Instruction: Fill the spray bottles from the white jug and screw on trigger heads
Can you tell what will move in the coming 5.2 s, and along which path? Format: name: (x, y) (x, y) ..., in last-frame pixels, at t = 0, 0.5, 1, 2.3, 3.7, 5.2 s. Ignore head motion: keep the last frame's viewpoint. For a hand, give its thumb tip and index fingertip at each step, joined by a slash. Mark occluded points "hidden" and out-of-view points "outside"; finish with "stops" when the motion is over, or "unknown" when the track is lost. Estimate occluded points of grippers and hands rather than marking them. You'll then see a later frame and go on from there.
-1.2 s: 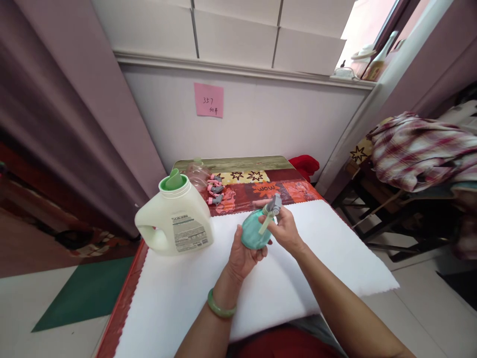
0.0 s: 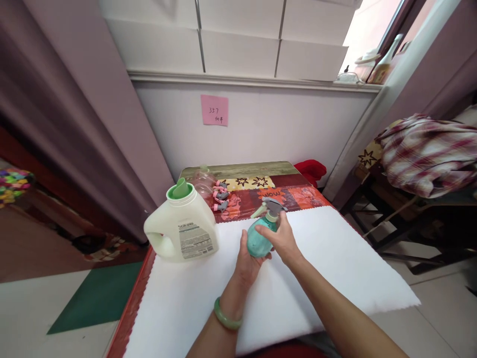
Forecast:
teal spray bottle: (259, 239) (263, 233) (301, 203) (309, 183) stops
grey and pale green trigger head: (272, 208) (281, 206) (316, 183) (314, 167) stops
clear pink spray bottle: hidden hidden (204, 202) (204, 202) (204, 202) (259, 200)
grey and pink trigger head: (221, 207) (221, 207) (221, 207) (221, 207) (221, 207) (251, 186)
left hand: (246, 228)/(264, 228) (245, 230)/(261, 228) (274, 243)/(268, 235) (279, 255)/(270, 229) (293, 260)/(271, 234) (260, 190)/(257, 191)
right hand: (256, 226)/(264, 212) (254, 241)/(268, 226) (293, 208)/(307, 198) (308, 191)/(323, 182) (323, 208)/(325, 204) (328, 204)/(329, 199)

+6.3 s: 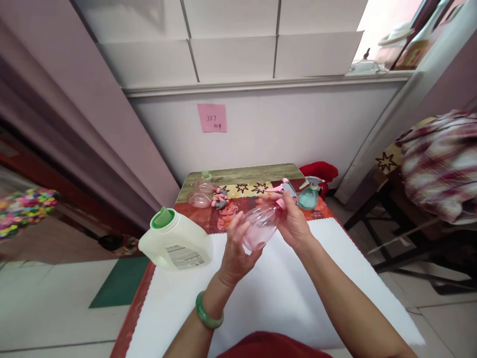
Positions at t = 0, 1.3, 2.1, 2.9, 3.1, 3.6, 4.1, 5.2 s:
clear pink spray bottle: (259, 226) (262, 238) (243, 234) (252, 217) stops
grey and pink trigger head: (286, 190) (289, 216) (304, 214) (307, 245) (308, 234) (296, 244) stops
left hand: (261, 242)/(250, 224) (271, 249)/(254, 224) (242, 232)/(241, 226) (260, 223)/(246, 205) (259, 226)/(245, 208) (258, 224)/(244, 209) (257, 228)/(242, 210) unknown
right hand: (285, 191)/(274, 202) (273, 211)/(269, 222) (297, 220)/(307, 217) (306, 248)/(310, 249) (309, 240)/(308, 233) (305, 250)/(304, 237) (302, 247)/(303, 235) (231, 238)/(229, 236)

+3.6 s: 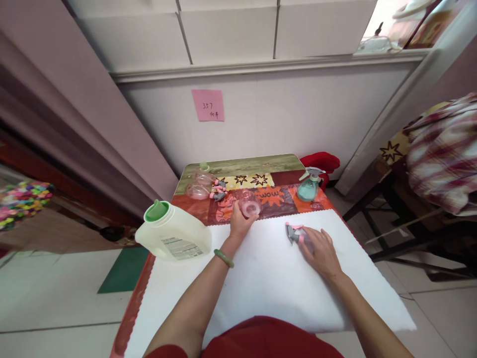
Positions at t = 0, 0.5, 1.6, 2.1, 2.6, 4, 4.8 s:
white jug with green spout: (174, 235) (174, 235) (174, 235) (181, 235) (190, 241) (200, 241) (208, 219)
right hand: (302, 241)/(301, 228) (299, 238)/(301, 227) (228, 230)/(226, 227) (225, 235)/(222, 230) (215, 255)/(213, 225) (229, 226)/(229, 216) (246, 211)/(242, 197)

